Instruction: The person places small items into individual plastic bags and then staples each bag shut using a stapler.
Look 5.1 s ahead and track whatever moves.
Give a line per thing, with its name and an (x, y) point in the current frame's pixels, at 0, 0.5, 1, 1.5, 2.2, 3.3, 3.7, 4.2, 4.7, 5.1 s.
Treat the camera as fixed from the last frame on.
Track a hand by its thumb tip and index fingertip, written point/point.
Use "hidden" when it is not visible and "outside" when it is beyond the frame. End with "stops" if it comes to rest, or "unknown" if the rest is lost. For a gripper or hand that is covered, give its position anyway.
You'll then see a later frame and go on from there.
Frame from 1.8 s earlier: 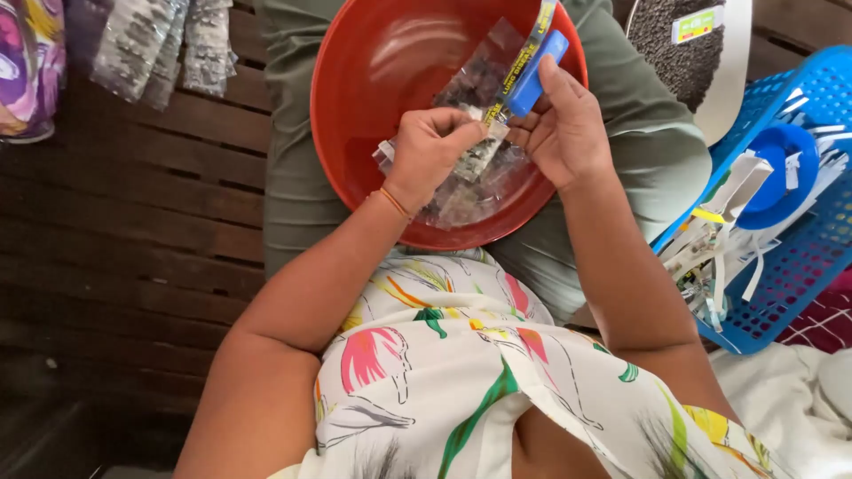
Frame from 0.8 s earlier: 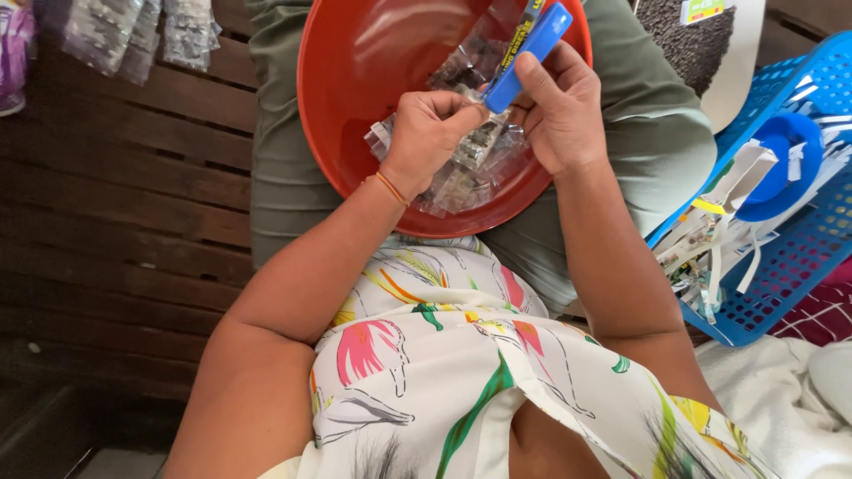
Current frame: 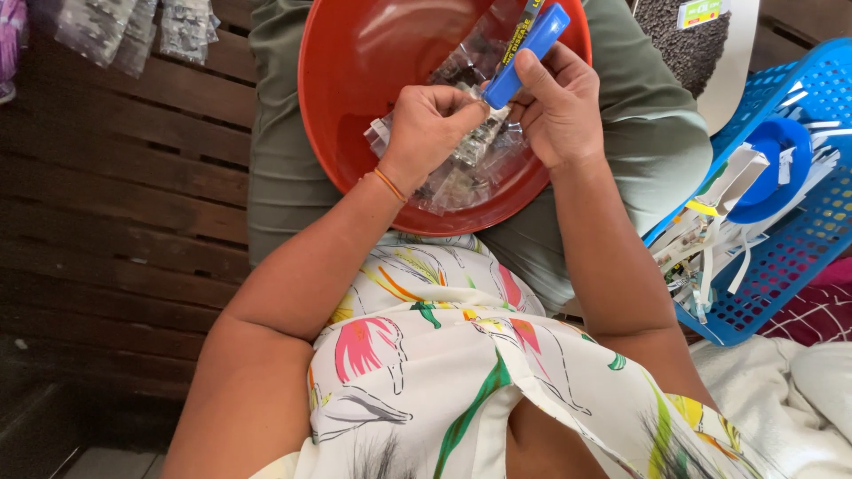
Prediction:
blue stapler: (526, 56) (526, 56) (553, 70) (510, 86) (529, 130) (386, 117) (353, 132) (352, 130) (353, 130) (349, 123)
yellow-lettered cardboard strip: (519, 36) (519, 38) (553, 50) (586, 30) (586, 30) (532, 54) (482, 60) (498, 48) (516, 35) (533, 23)
small clear bag of dark bits: (479, 130) (475, 124) (437, 112) hidden hidden (435, 100) (411, 83) (396, 52) stops
left hand: (491, 105)/(469, 131) (481, 103)/(462, 125) (440, 109)/(416, 67) (496, 101)/(496, 76) (444, 78)/(468, 42) outside/(325, 46) (306, 42)/(303, 68) (306, 41)/(307, 71) (305, 38)/(310, 68) (287, 22)/(312, 57)
right hand: (520, 55)/(519, 62) (532, 48)/(523, 41) (568, 57)/(581, 51) (510, 132)/(530, 66) (556, 195)/(600, 169) (471, 104)/(474, 92) (474, 126)/(445, 101) (450, 96)/(441, 73) (442, 123)/(443, 85) (436, 123)/(441, 112)

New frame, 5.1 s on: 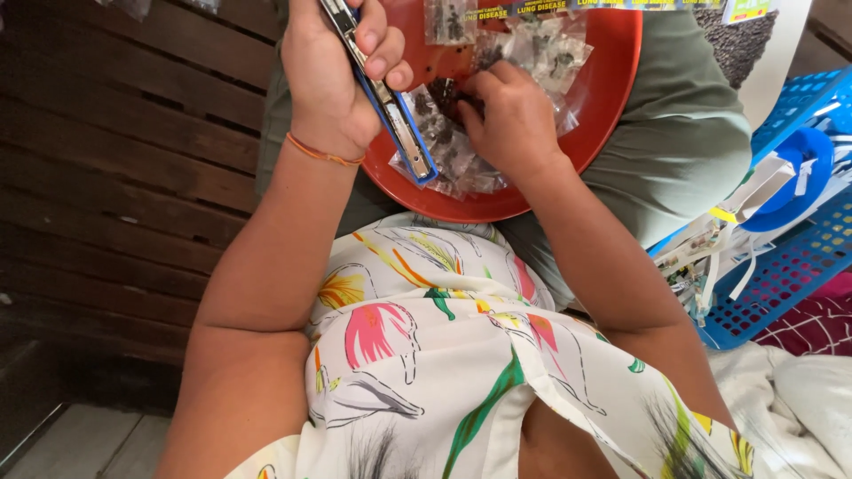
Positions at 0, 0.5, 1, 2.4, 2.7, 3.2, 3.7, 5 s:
blue stapler: (383, 96) (405, 90) (447, 114) (473, 142) (472, 144) (472, 144) (474, 139) (504, 93)
strip of metal staples: hidden (533, 69) (497, 70) (487, 85) (486, 88) (483, 94) (485, 79) hidden
left hand: outside/(351, 18) outside/(402, 29) (413, 13)/(453, 73) (481, 47)/(494, 112) (481, 46)/(494, 111) (481, 46)/(493, 112) (478, 42)/(493, 105) (518, 70)/(523, 67)
right hand: (465, 103)/(472, 91) (538, 75)/(526, 73) (494, 87)/(493, 59) (492, 77)/(493, 69) (493, 76)/(496, 69) (487, 75)/(492, 61) (544, 55)/(551, 40) (525, 107)/(524, 52)

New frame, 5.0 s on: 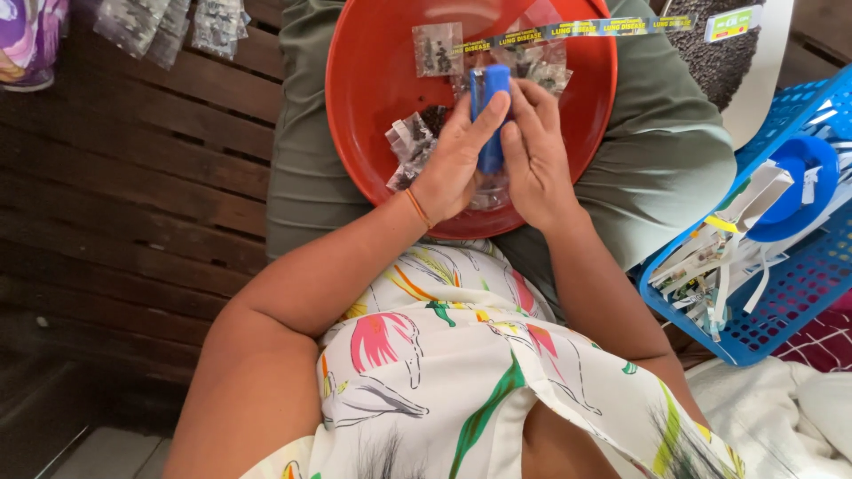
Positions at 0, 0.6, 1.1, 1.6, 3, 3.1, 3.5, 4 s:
blue stapler: (490, 117) (584, 100) (617, 134) (521, 133) (547, 138) (545, 139) (534, 145) (529, 142)
yellow-lettered cardboard strip: (571, 29) (571, 29) (572, 30) (574, 36) (520, 30) (532, 35) (543, 54) (533, 57)
small clear bag of dark bits: (438, 49) (438, 49) (459, 57) hidden hidden hidden hidden hidden
left hand: (500, 96)/(508, 93) (555, 117)/(557, 69) (453, 39)/(445, 44) (419, 45)/(440, 49) (496, 89)/(492, 120) (496, 89)/(501, 120) (506, 106)/(465, 129) (496, 109)/(467, 130)
right hand: (508, 128)/(505, 79) (620, 126)/(611, 89) (657, 99)/(625, 117) (499, 111)/(502, 102) (505, 113)/(512, 117) (504, 118)/(508, 120) (495, 126)/(503, 132) (488, 119)/(499, 123)

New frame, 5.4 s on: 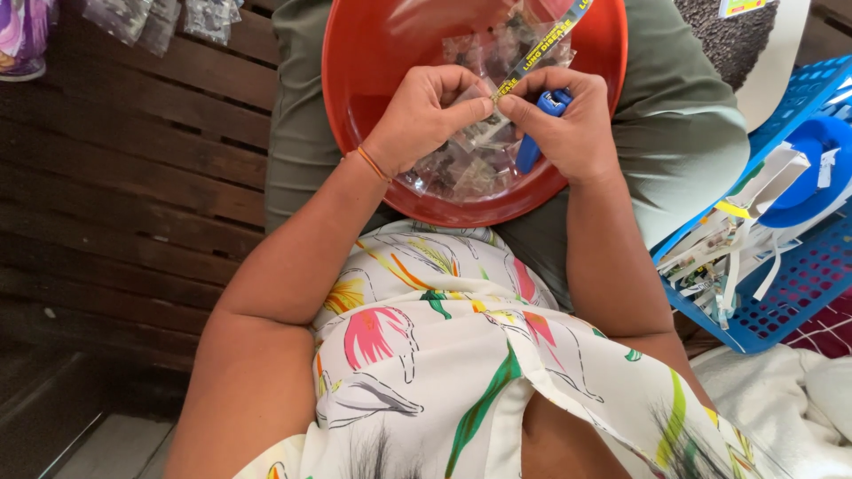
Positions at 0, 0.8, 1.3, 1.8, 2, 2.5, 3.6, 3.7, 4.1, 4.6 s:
blue stapler: (541, 126) (551, 96) (551, 82) (563, 52) (587, 64) (586, 79) (582, 82) (582, 81) (583, 66) (584, 48)
yellow-lettered cardboard strip: (547, 43) (523, 22) (565, 49) (533, 37) (535, 39) (570, 44) (574, 39) (574, 37) (560, 31) (566, 29)
small clear bag of dark bits: (485, 122) (482, 109) (511, 138) (501, 122) (498, 120) (505, 119) (502, 111) stops
left hand: (495, 103)/(489, 109) (485, 90)/(484, 94) (516, 123)/(520, 117) (502, 103)/(506, 98) (498, 103)/(504, 100) (504, 101)/(509, 100) (510, 103)/(503, 117) (512, 108)/(502, 119) (505, 98)/(497, 111) (507, 98)/(502, 106)
right hand: (495, 99)/(508, 103) (540, 54)/(548, 52) (567, 58)/(565, 27) (551, 54)/(564, 29) (598, 51)/(579, 35) (527, 78)/(543, 64) (516, 91)/(541, 61) (515, 91)/(541, 60) (581, 55)/(581, 31) (595, 34)/(579, 19)

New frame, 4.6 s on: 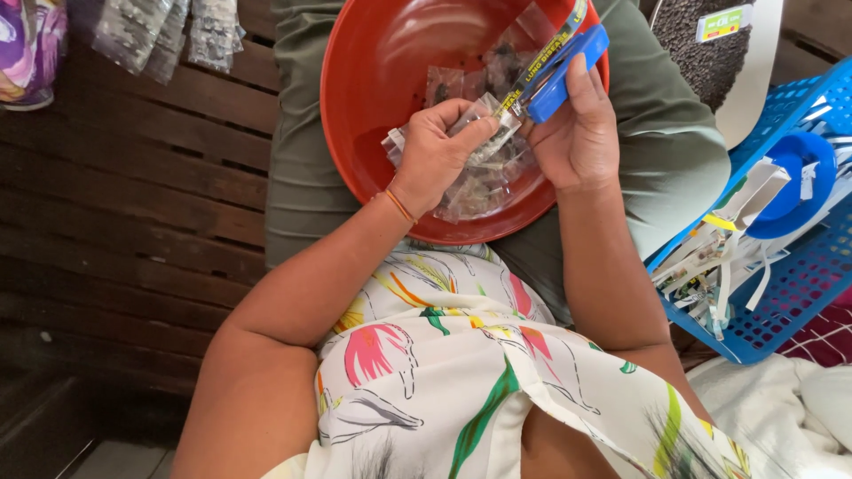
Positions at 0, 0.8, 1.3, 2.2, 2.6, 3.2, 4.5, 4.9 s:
blue stapler: (564, 73) (549, 77) (550, 76) (544, 76) (587, 69) (549, 80) (580, 105) (578, 97)
yellow-lettered cardboard strip: (547, 56) (541, 61) (538, 61) (532, 53) (480, 50) (439, 36) stops
small clear bag of dark bits: (486, 128) (493, 134) (496, 136) (493, 151) (459, 104) (445, 79) (444, 69) (444, 69)
left hand: (495, 120)/(490, 127) (502, 120)/(492, 135) (504, 125)/(495, 139) (513, 126)/(468, 158) (479, 98)/(476, 96) (457, 97)/(447, 53) (482, 92)/(487, 92) (490, 99)/(493, 102)
right hand: (574, 61)/(559, 46) (552, 65)/(542, 74) (547, 66)/(546, 79) (521, 82)/(530, 75) (578, 67)/(588, 45) (537, 99)/(554, 86) (518, 101)/(558, 94) (515, 106)/(552, 90)

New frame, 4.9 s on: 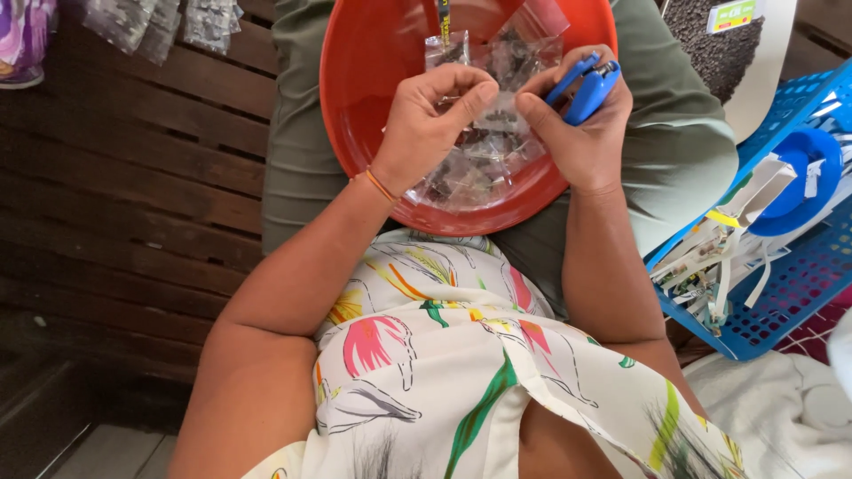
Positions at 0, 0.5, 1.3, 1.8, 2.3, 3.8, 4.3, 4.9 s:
blue stapler: (584, 89) (601, 75) (584, 72) (587, 72) (581, 75) (562, 52) (564, 47) (600, 47)
yellow-lettered cardboard strip: (445, 20) (445, 20) (522, 26) (530, 30) (527, 31) (556, 33) (559, 30) (527, 22)
small clear bag of dark bits: (498, 113) (513, 77) (494, 98) (491, 101) (494, 108) (501, 126) (505, 128) (493, 94)
left hand: (494, 89)/(497, 92) (454, 71)/(418, 30) (481, 103)/(501, 76) (474, 104)/(506, 72) (500, 80)/(501, 81) (510, 101)/(505, 114) (533, 102)/(474, 127) (503, 102)/(500, 89)
right hand: (519, 97)/(558, 81) (540, 74)/(576, 63) (522, 75)/(553, 61) (519, 76)/(558, 64) (516, 80)/(555, 66) (550, 46)/(554, 51) (539, 57)/(549, 48) (588, 45)/(605, 21)

